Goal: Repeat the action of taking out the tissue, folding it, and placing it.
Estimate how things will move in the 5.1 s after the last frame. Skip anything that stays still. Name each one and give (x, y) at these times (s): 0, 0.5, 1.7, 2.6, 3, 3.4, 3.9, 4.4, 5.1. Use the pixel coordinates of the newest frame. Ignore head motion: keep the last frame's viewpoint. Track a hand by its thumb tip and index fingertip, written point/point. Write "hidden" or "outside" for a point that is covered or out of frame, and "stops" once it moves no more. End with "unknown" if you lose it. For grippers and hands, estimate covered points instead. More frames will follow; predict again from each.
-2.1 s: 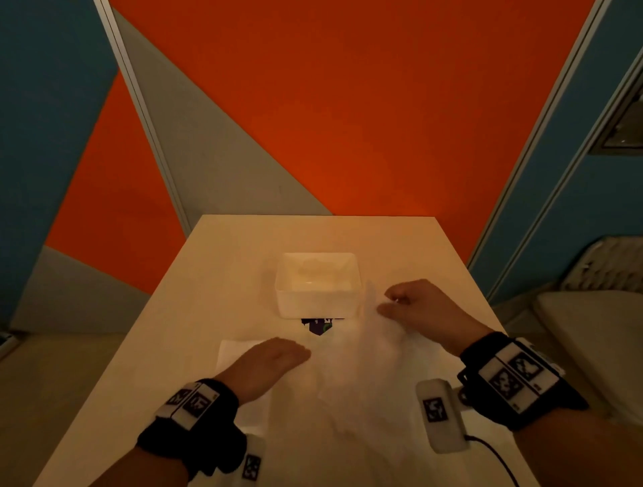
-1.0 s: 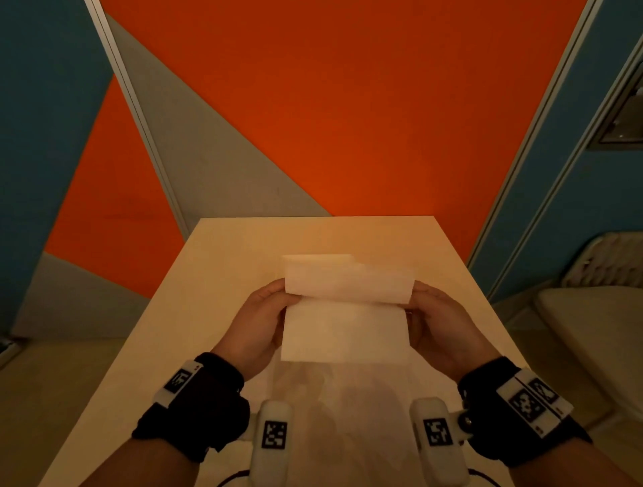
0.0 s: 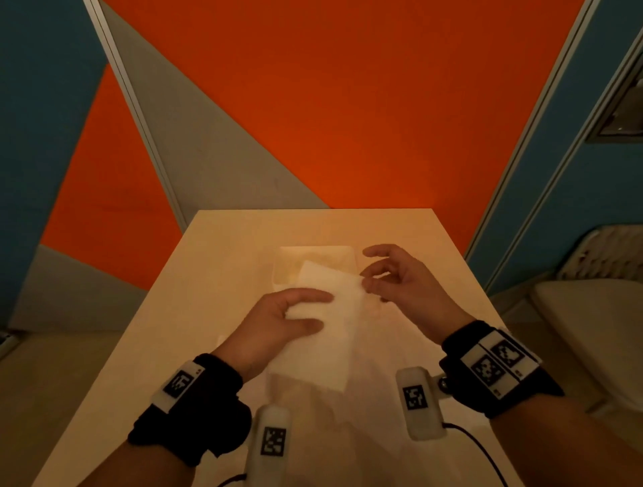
white tissue: (321, 326) (245, 380) (226, 343) (226, 343) (226, 343) (226, 343) (226, 343) hidden hidden
white tissue: hidden (395, 364) (394, 359) (354, 329) (338, 340) (342, 325) (356, 326) (248, 370) (241, 377)
left hand: (323, 323)/(333, 298) (250, 384)/(247, 357) (259, 380)/(261, 341) (326, 316)/(325, 292) (336, 310)/(339, 310) (315, 302)/(320, 294) (344, 325)/(354, 295) (249, 363)/(253, 340) (240, 381)/(240, 356)
right hand: (362, 280)/(363, 257) (383, 399)/(383, 341) (403, 370)/(391, 341) (380, 277)/(365, 289) (344, 332)/(368, 258) (366, 312)/(368, 318) (359, 275)/(359, 276) (387, 359)/(399, 321) (403, 358)/(401, 329)

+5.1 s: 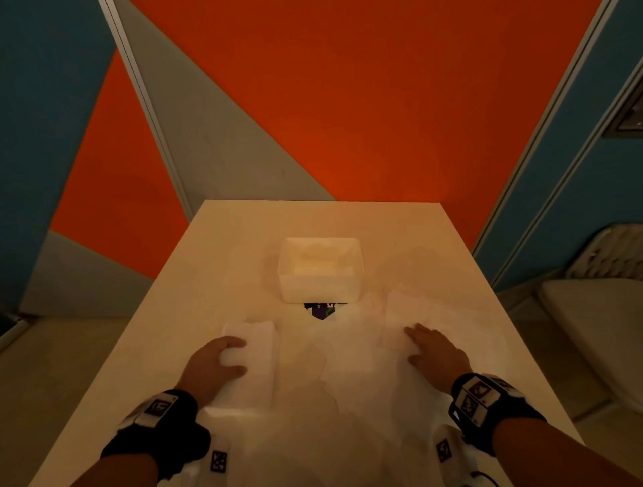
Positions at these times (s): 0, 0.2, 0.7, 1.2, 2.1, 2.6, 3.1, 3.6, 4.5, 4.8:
white tissue: (422, 326) (422, 326) (423, 327) (390, 317) (349, 327) (368, 314) (279, 324) (248, 366) stops
white tissue: hidden hidden hidden hidden hidden hidden hidden (400, 350) (399, 349) (382, 350)
left hand: (244, 369)/(245, 345) (243, 370)/(244, 341) (244, 371)/(262, 330) (323, 338)/(321, 288) (341, 293)/(345, 294) (366, 321)/(371, 291) (274, 322)/(274, 294) (247, 377)/(242, 343) (257, 372)/(269, 333) (272, 374)/(274, 330)
right hand: (407, 352)/(406, 323) (411, 347)/(405, 322) (413, 343)/(406, 326) (393, 282)/(387, 301) (347, 328)/(348, 305) (370, 265)/(371, 266) (387, 348)/(396, 309) (395, 373)/(401, 318) (405, 344)/(404, 328) (389, 322)/(395, 324)

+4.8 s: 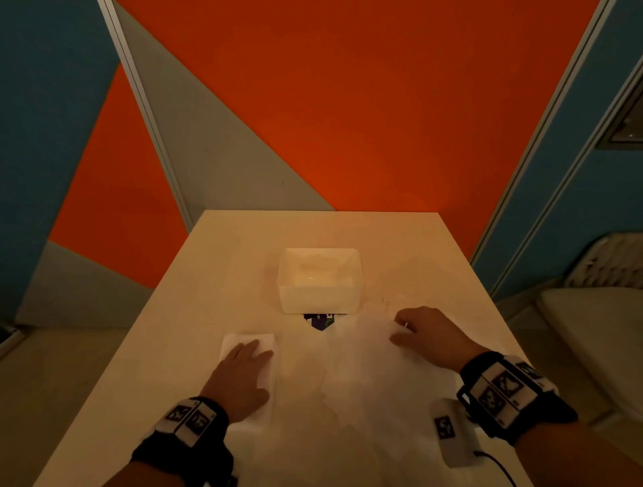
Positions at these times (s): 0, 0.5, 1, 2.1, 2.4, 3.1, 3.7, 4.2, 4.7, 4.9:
white tissue: (382, 362) (355, 322) (353, 303) (350, 331) (287, 335) (246, 378) stops
white tissue: hidden hidden hidden hidden hidden (408, 367) (414, 366) (404, 342) (364, 327) (353, 313)
left hand: (272, 387)/(273, 341) (320, 306)/(339, 310) (313, 286)/(322, 261) (340, 327)/(355, 304) (278, 335)/(280, 305) (241, 384)/(239, 350) (248, 379)/(270, 341) (283, 371)/(289, 339) (336, 306)/(347, 300) (325, 293)/(333, 283)
right hand: (389, 333)/(395, 335) (383, 263)/(371, 268) (393, 292)/(384, 259) (370, 284)/(367, 263) (408, 352)/(402, 321) (424, 385)/(408, 326) (422, 363)/(415, 331) (392, 317)/(388, 312) (387, 276)/(375, 267) (384, 299)/(374, 273)

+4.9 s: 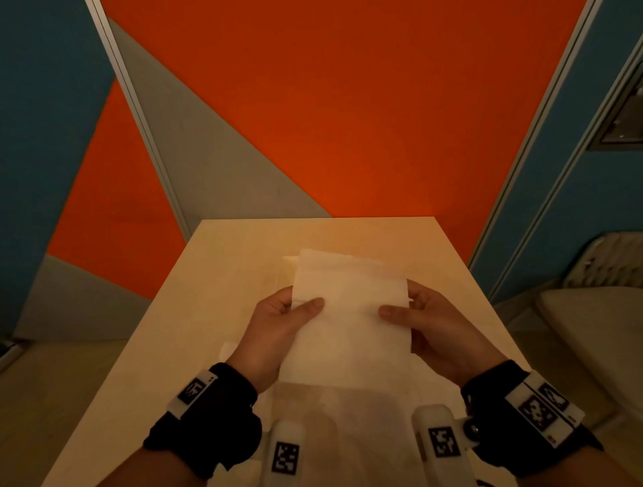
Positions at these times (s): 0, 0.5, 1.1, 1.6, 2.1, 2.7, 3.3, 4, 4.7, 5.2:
white tissue: (349, 321) (363, 323) (358, 347) (300, 320) (243, 393) (246, 391) (248, 395) (248, 395) hidden hidden
white tissue: hidden hidden hidden hidden (371, 387) (371, 387) (374, 350) (368, 319) (361, 306) (366, 328)
left hand: (320, 302)/(328, 292) (308, 295)/(326, 302) (347, 355)/(368, 336) (304, 325)/(309, 284) (244, 402)/(249, 372) (246, 400)/(252, 362) (274, 383)/(278, 345) (332, 294)/(331, 284) (314, 283)/(321, 278) (359, 337)/(371, 276)
right hand: (379, 307)/(369, 281) (406, 297)/(392, 292) (375, 295)/(375, 262) (383, 342)/(389, 311) (400, 434)/(390, 349) (397, 405)/(375, 372) (388, 330)/(391, 354) (389, 263)/(377, 274) (385, 285)/(379, 278) (370, 272)/(363, 273)

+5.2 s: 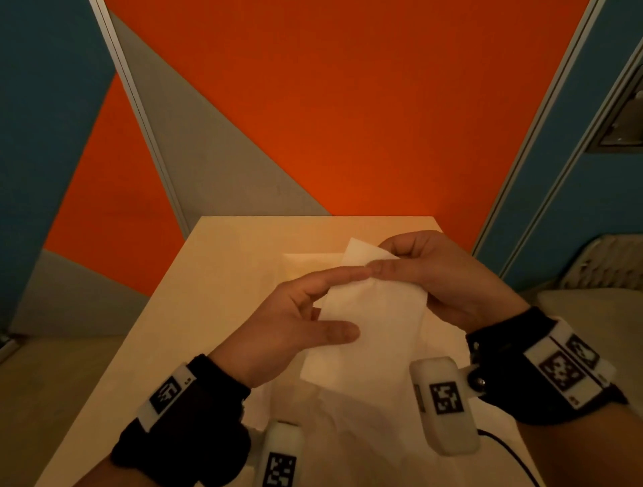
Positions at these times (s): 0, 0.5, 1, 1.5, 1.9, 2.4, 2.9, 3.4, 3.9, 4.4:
white tissue: (367, 323) (311, 314) (244, 387) stops
white tissue: hidden hidden hidden (412, 347) (412, 344) (392, 320) (353, 322) (351, 309) (364, 323) (277, 337)
left hand: (359, 332)/(372, 272) (314, 334)/(310, 277) (246, 399)/(243, 362) (241, 396)/(238, 358) (243, 390)/(244, 347) (292, 357)/(297, 326) (331, 292)/(332, 284) (328, 284)/(330, 281) (362, 330)/(372, 293) (277, 340)/(277, 312)
right hand: (371, 268)/(363, 270) (374, 332)/(385, 308) (399, 416)/(387, 343) (402, 368)/(407, 334) (419, 342)/(410, 333) (395, 286)/(392, 308) (389, 267)/(371, 272) (365, 304)/(365, 299) (363, 269)/(366, 272) (389, 330)/(398, 317)

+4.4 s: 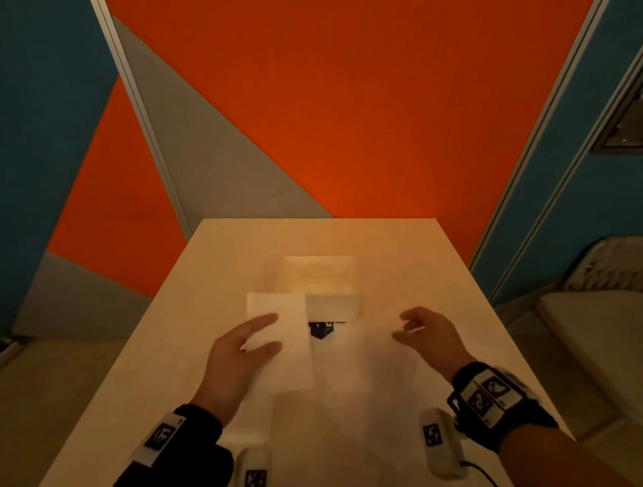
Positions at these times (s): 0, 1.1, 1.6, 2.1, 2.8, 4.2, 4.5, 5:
white tissue: (279, 342) (251, 384) (251, 384) (251, 384) (251, 384) hidden hidden hidden
white tissue: hidden (395, 358) (370, 315) (348, 326) (355, 305) (339, 303) (357, 307) (317, 308)
left hand: (280, 345)/(279, 316) (249, 395)/(267, 360) (321, 348)/(318, 317) (320, 288)/(328, 298) (309, 287)/(325, 267) (327, 292)/(325, 250) (333, 302)/(342, 273) (312, 317)/(314, 276)
right hand: (392, 334)/(401, 321) (422, 359)/(417, 355) (365, 286)/(368, 290) (390, 249)/(363, 272) (396, 282)/(384, 263) (374, 280)/(349, 280) (367, 289)/(357, 276) (375, 287)/(377, 283)

